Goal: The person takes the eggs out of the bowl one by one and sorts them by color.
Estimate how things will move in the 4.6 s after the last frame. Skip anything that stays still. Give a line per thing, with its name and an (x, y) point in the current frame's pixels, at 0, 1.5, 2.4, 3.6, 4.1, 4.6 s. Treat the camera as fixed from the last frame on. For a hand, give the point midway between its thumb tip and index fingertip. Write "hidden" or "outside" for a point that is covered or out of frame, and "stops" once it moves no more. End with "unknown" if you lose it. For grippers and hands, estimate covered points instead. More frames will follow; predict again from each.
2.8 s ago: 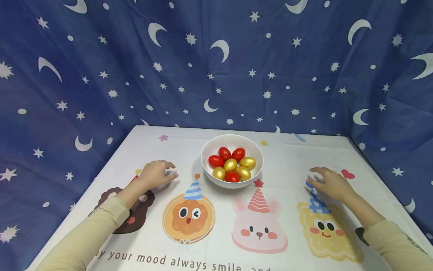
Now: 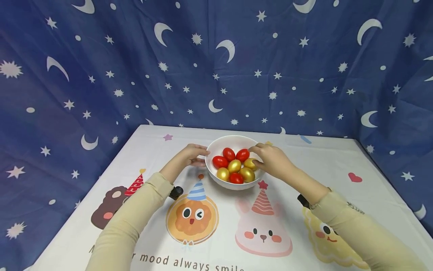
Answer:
gold egg: (247, 175) (247, 175) (247, 173) (255, 161) (266, 156) (276, 155)
right hand: (251, 157) (241, 172) (243, 175) (251, 160) (262, 154) (272, 152)

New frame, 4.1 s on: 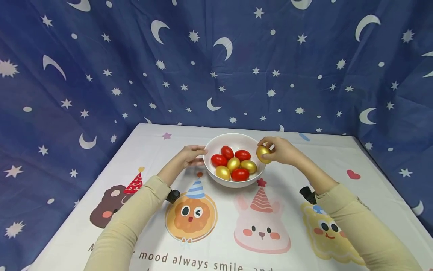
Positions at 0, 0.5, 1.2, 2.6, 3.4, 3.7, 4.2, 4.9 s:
gold egg: (264, 154) (274, 152) (272, 159) stops
right hand: (260, 152) (270, 150) (269, 156) (266, 156) (266, 158) (265, 158) (265, 159) (268, 149)

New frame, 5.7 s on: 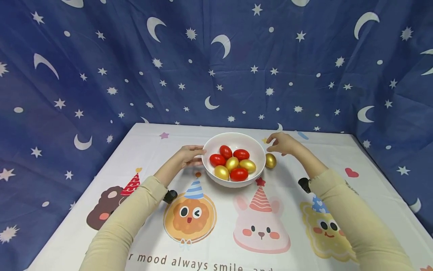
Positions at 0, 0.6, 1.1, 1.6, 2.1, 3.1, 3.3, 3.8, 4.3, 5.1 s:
gold egg: (248, 166) (248, 166) (248, 166) (248, 166) (246, 165) (246, 165) (246, 165) (247, 162) (247, 158) (249, 155)
right hand: (266, 147) (256, 149) (245, 157) (240, 164) (241, 165) (241, 166) (241, 165) (243, 163) (243, 160) (246, 152)

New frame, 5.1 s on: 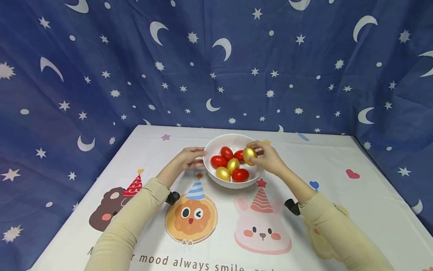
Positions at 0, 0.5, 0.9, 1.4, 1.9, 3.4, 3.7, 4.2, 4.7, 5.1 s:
gold egg: (250, 156) (255, 156) (264, 158) (274, 163) (285, 166) stops
right hand: (247, 153) (253, 153) (262, 157) (272, 161) (281, 164) (282, 159) stops

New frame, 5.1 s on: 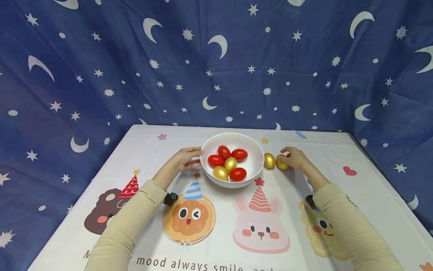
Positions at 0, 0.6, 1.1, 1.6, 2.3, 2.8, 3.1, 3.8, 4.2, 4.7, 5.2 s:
right hand: (279, 155) (279, 155) (281, 156) (281, 160) (277, 160) (266, 158) (259, 160) (241, 159) (235, 154) (231, 153) (227, 160)

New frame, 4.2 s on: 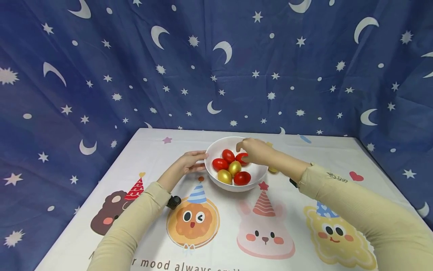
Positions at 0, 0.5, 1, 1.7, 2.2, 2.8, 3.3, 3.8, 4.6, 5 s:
right hand: (239, 157) (235, 156) (231, 163) (232, 174) (233, 174) (231, 169) (231, 170) stops

